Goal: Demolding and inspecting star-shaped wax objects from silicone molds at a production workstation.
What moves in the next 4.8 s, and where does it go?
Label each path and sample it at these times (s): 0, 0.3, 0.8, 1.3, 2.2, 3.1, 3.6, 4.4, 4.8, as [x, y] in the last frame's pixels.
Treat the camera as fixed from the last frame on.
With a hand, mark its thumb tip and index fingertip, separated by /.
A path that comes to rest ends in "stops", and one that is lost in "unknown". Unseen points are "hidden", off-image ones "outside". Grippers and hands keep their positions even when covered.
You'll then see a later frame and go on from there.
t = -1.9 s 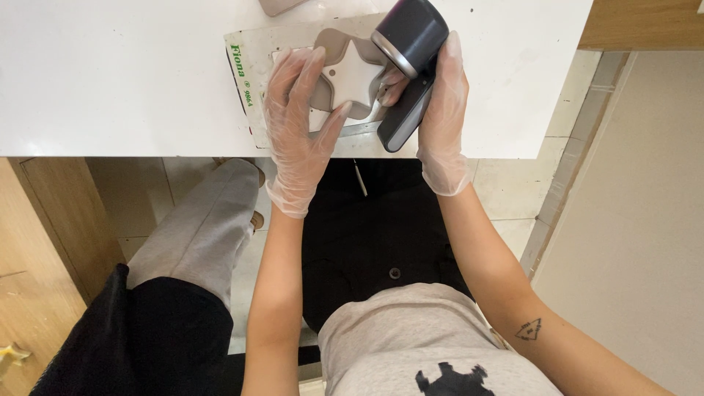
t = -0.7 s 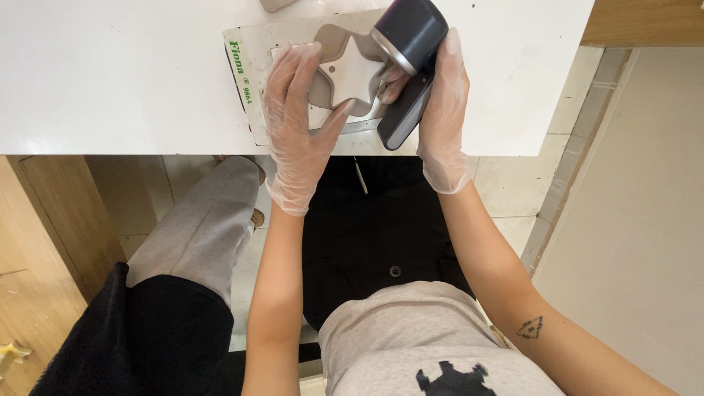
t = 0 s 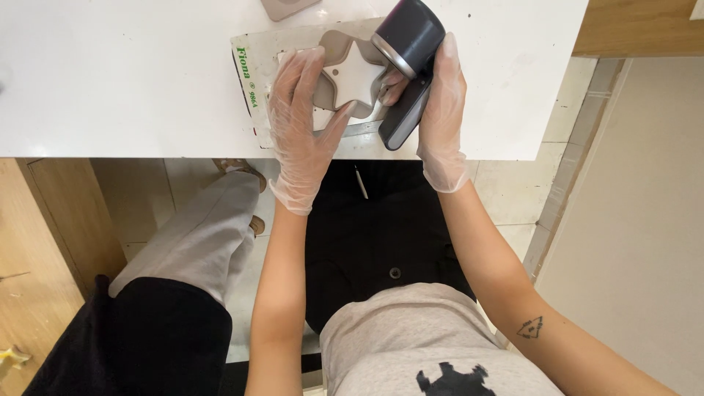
dark handheld fan: [409, 62] [411, 57] [411, 54] [411, 56] hidden [420, 17] [411, 18] stops
gray star silicone mold: [351, 75] [352, 72] [357, 75] [359, 78] hidden [364, 39] [360, 46] [358, 42] [356, 49]
white wax star: [354, 77] [356, 74] [360, 75] [362, 76] hidden [367, 34] [361, 43] stops
right hand: [454, 42]/[402, 61] [457, 35]/[404, 59] [463, 24]/[413, 42] [454, 26]/[407, 48] outside/[425, 12] outside outside/[411, 9] outside/[412, 0] outside/[411, 8]

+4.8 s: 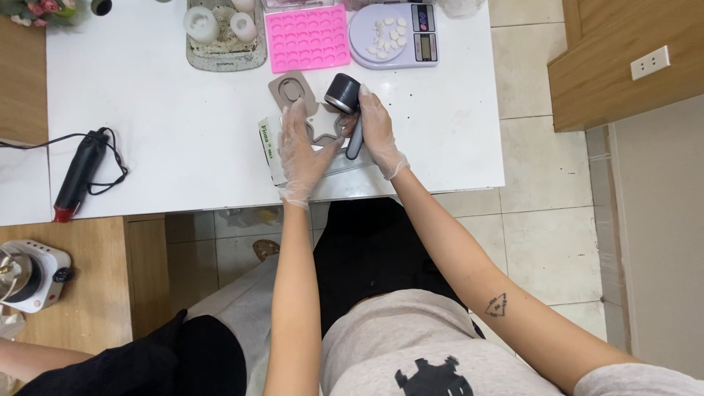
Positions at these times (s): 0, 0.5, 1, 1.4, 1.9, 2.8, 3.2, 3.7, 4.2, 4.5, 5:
dark handheld fan: [348, 107] [349, 109] [348, 110] [348, 111] [347, 111] [347, 111] [346, 108] [344, 105] [347, 102] [348, 97] [372, 87]
gray star silicone mold: [322, 125] [325, 127] [324, 127] [321, 127] [321, 128] [320, 127] [315, 123] [307, 111] [304, 105] [302, 99] [297, 85]
left hand: [340, 141]/[297, 101] [341, 141]/[300, 104] [341, 141]/[302, 106] [341, 140]/[301, 106] [340, 141]/[300, 106] [340, 141]/[300, 105] [339, 145]/[317, 103] [340, 141]/[320, 104] [338, 136]/[324, 101] [338, 131]/[327, 97] [312, 90]/[298, 70]
right hand: [366, 87]/[351, 104] [367, 91]/[352, 109] [367, 91]/[351, 106] [365, 91]/[351, 108] [364, 92]/[351, 107] [365, 91]/[351, 107] [362, 90]/[348, 106] [361, 88]/[347, 103] [363, 82]/[348, 102] [366, 78]/[347, 101] [393, 67]/[366, 88]

